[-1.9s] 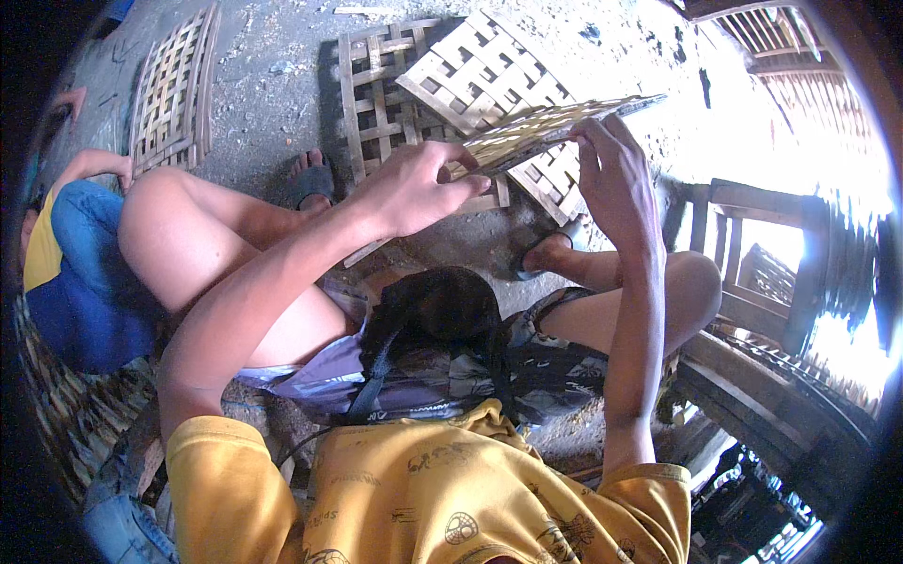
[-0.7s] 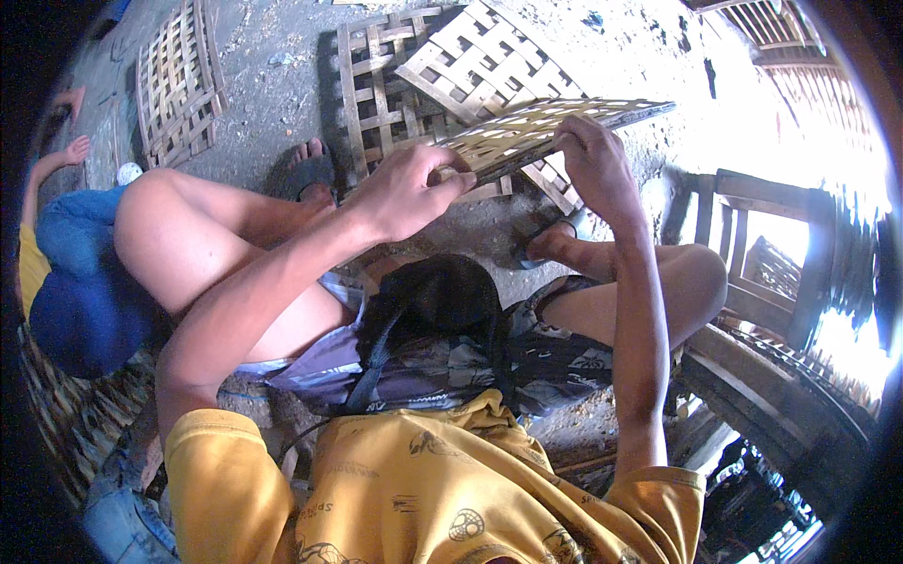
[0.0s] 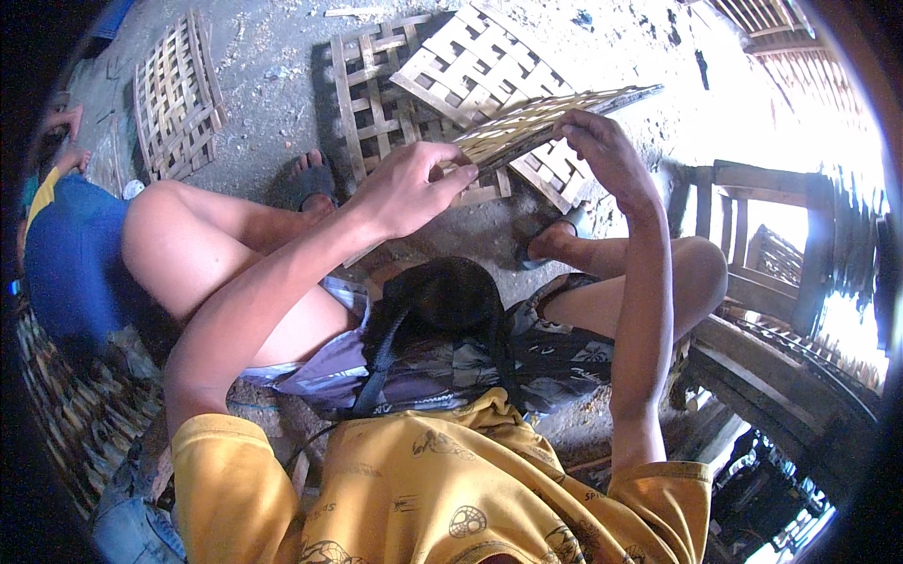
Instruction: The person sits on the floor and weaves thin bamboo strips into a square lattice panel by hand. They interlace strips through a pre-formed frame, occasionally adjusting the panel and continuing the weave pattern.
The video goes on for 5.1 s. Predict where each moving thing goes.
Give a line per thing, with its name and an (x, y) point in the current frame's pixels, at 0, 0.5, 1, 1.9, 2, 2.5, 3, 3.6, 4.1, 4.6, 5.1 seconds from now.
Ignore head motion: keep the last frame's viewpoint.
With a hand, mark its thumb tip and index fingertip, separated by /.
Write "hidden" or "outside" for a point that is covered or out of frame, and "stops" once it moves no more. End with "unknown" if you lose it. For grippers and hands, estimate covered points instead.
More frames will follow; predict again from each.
left hand: (471, 170)/(465, 174) (471, 175)/(463, 167) (474, 182)/(465, 172) (464, 179)/(459, 173) (466, 178)/(462, 172) (466, 178)/(462, 170) (458, 182)/(456, 172) (459, 174)/(454, 169) (462, 175)/(457, 168) (458, 186)/(449, 177) (462, 170)/(461, 162)
right hand: (561, 129)/(553, 133) (559, 130)/(557, 123) (562, 142)/(556, 131) (546, 137)/(544, 133) (550, 135)/(549, 131) (556, 135)/(555, 130) (545, 142)/(541, 137) (540, 134)/(533, 130) (543, 147)/(536, 132) (505, 154)/(501, 156) (522, 159)/(524, 139)

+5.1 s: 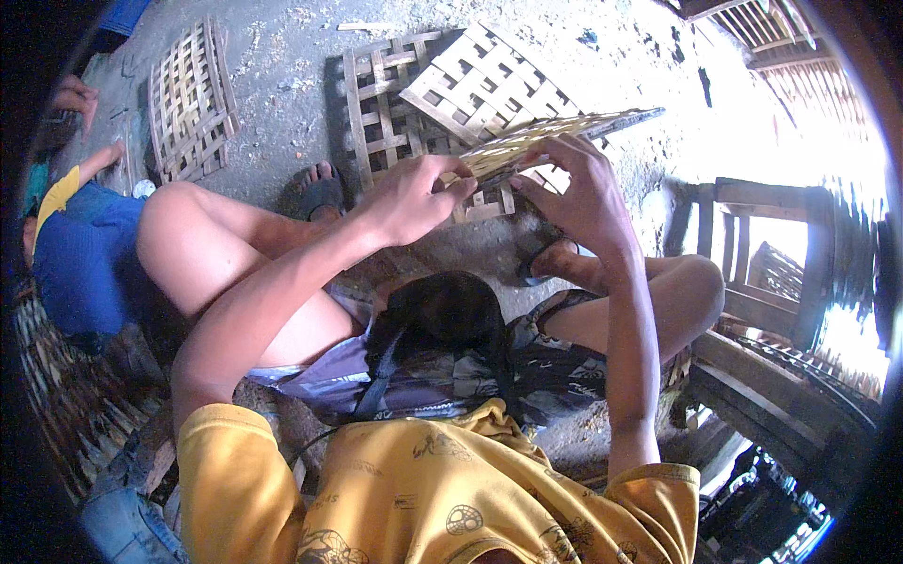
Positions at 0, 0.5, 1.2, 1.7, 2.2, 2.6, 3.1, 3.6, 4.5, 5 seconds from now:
left hand: (470, 185)/(469, 177) (469, 181)/(462, 177) (475, 174)/(466, 177) (478, 167)/(464, 173) (473, 151)/(462, 182) (476, 154)/(466, 186) (477, 152)/(456, 184) (470, 164)/(462, 179) (460, 148)/(462, 173) (452, 137)/(462, 169)
right hand: (527, 175)/(530, 156) (531, 171)/(525, 152) (556, 171)/(566, 162) (542, 159)/(542, 155) (538, 163)/(534, 152) (531, 170)/(525, 158) (542, 156)/(534, 144) (523, 166)/(516, 155) (506, 170)/(503, 161) (498, 174)/(489, 166)

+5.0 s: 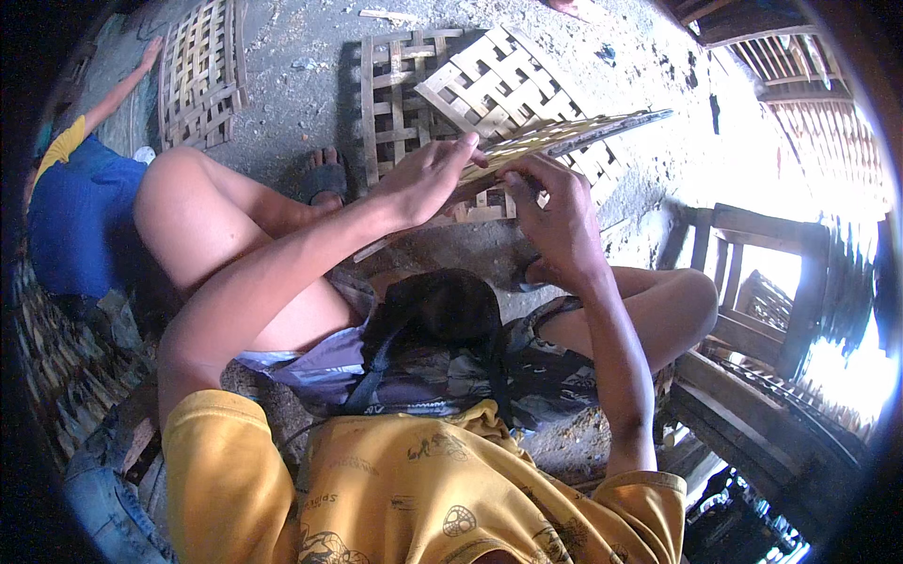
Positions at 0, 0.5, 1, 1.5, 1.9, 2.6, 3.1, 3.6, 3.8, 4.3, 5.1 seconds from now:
left hand: (475, 135)/(477, 168) (479, 128)/(479, 169) (473, 135)/(474, 175) (492, 147)/(499, 173) (492, 160)/(502, 184) (488, 149)/(474, 195) (494, 151)/(474, 202) (498, 156)/(479, 198) (504, 171)/(492, 188) (492, 190)/(497, 184) (487, 189)/(498, 183)
right hand: (516, 178)/(508, 168) (507, 177)/(499, 171) (496, 186)/(484, 173) (526, 176)/(518, 159) (514, 190)/(515, 177) (534, 169)/(536, 164) (517, 178)/(518, 166) (525, 183)/(519, 170) (546, 180)/(545, 168) (521, 287)/(535, 252) (570, 164)/(561, 155)

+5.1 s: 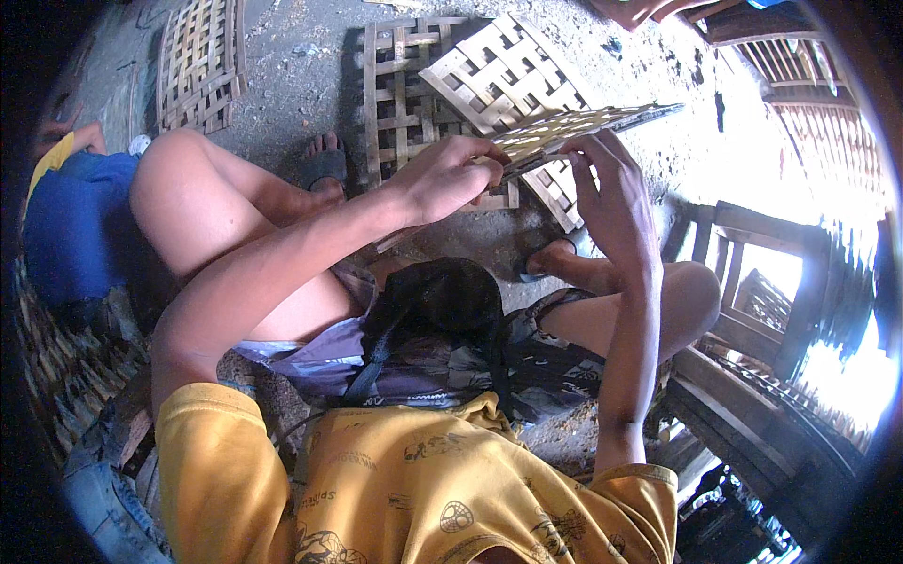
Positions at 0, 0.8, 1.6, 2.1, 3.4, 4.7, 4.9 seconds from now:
left hand: (494, 177)/(505, 171) (498, 177)/(503, 174) (490, 146)/(507, 165) (496, 145)/(508, 161) (491, 140)/(504, 160) (482, 145)/(479, 175) (499, 167)/(499, 169)
right hand: (580, 154)/(570, 145) (532, 175)/(519, 153) (541, 183)/(542, 154) (571, 171)/(572, 163) (558, 233)/(560, 210) (595, 102)/(594, 105) (637, 114)/(633, 107)

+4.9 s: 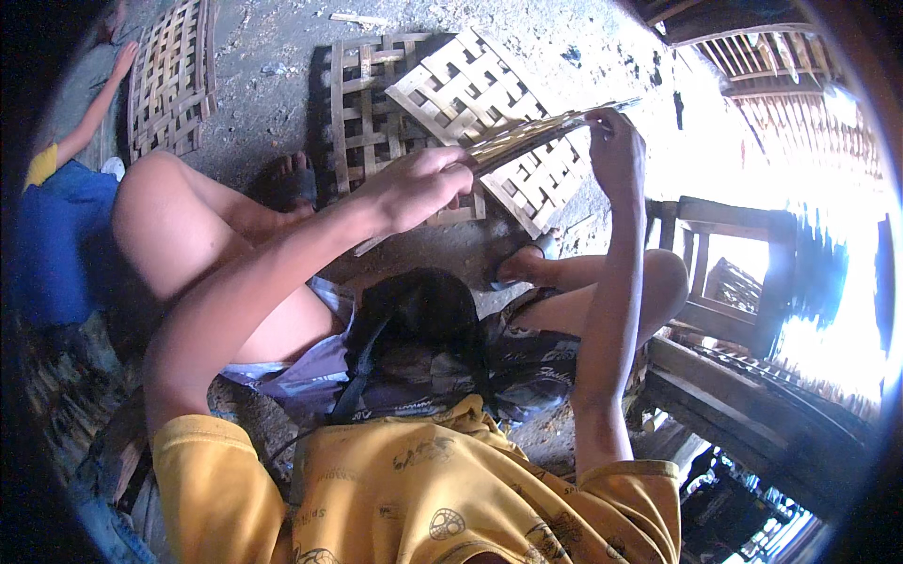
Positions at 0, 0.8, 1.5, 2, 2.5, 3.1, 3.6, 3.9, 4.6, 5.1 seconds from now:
woven bamboo lattice panel: (509, 144) (506, 142) (494, 152) (505, 154) (498, 152) (501, 154) (496, 152) (496, 149) (484, 142) (484, 136)
left hand: (466, 179)/(465, 181) (444, 196)/(459, 154) (444, 198)/(459, 153) (440, 196)/(464, 156) (436, 194)/(460, 155) (440, 195)/(464, 156) (440, 197)/(466, 156) (441, 195)/(470, 152) (427, 170)/(422, 137) (414, 159)/(407, 151)
right hand: (595, 119)/(591, 112) (618, 126)/(616, 117) (605, 121)/(596, 113) (614, 132)/(602, 120) (582, 136)/(572, 129) (585, 138)/(573, 133) (577, 141)/(568, 133) (527, 169)/(521, 161) (529, 141)/(525, 127) (550, 131)/(539, 104)

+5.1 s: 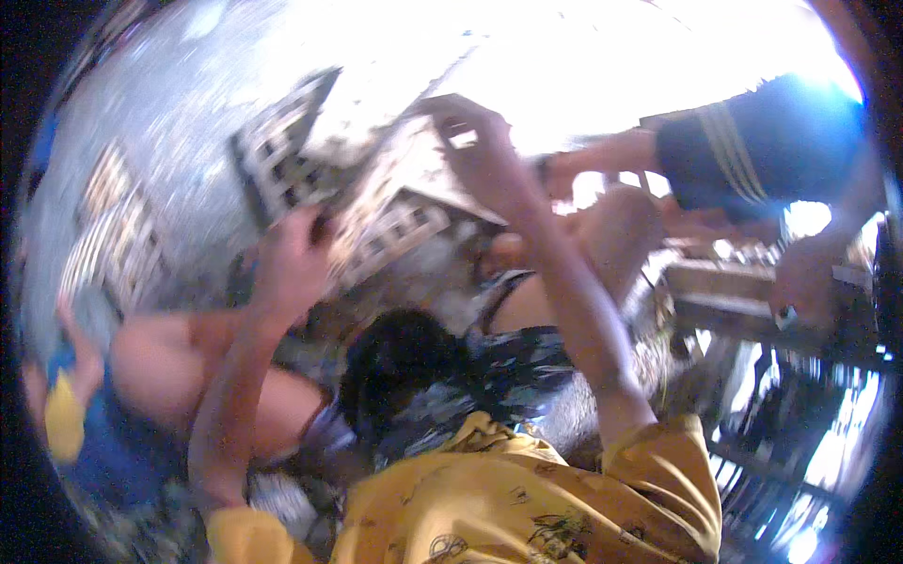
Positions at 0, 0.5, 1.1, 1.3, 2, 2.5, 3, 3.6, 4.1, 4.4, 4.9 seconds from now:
woven bamboo lattice panel: (384, 166) (411, 165) (424, 173) (417, 183) (394, 206) (403, 183) (408, 184) (415, 181) (407, 185) (416, 182) (406, 188)
left hand: (332, 219)/(326, 212) (352, 211)/(338, 215) (363, 217)/(351, 197) (367, 222)/(359, 195) (358, 250)/(341, 227) (369, 232)/(355, 224) (378, 229)/(365, 227) (383, 231)/(365, 228) (383, 230)/(368, 226) (389, 233)/(372, 224) (384, 228)/(366, 230)
right hand: (446, 129)/(421, 109) (432, 136)/(427, 132) (441, 137)/(431, 123) (437, 141)/(426, 127) (398, 169)/(404, 169) (445, 126)/(439, 123) (470, 158)/(457, 148) (463, 169)/(455, 159) (438, 204)/(432, 180) (403, 272)/(389, 247) (446, 185)/(447, 179)

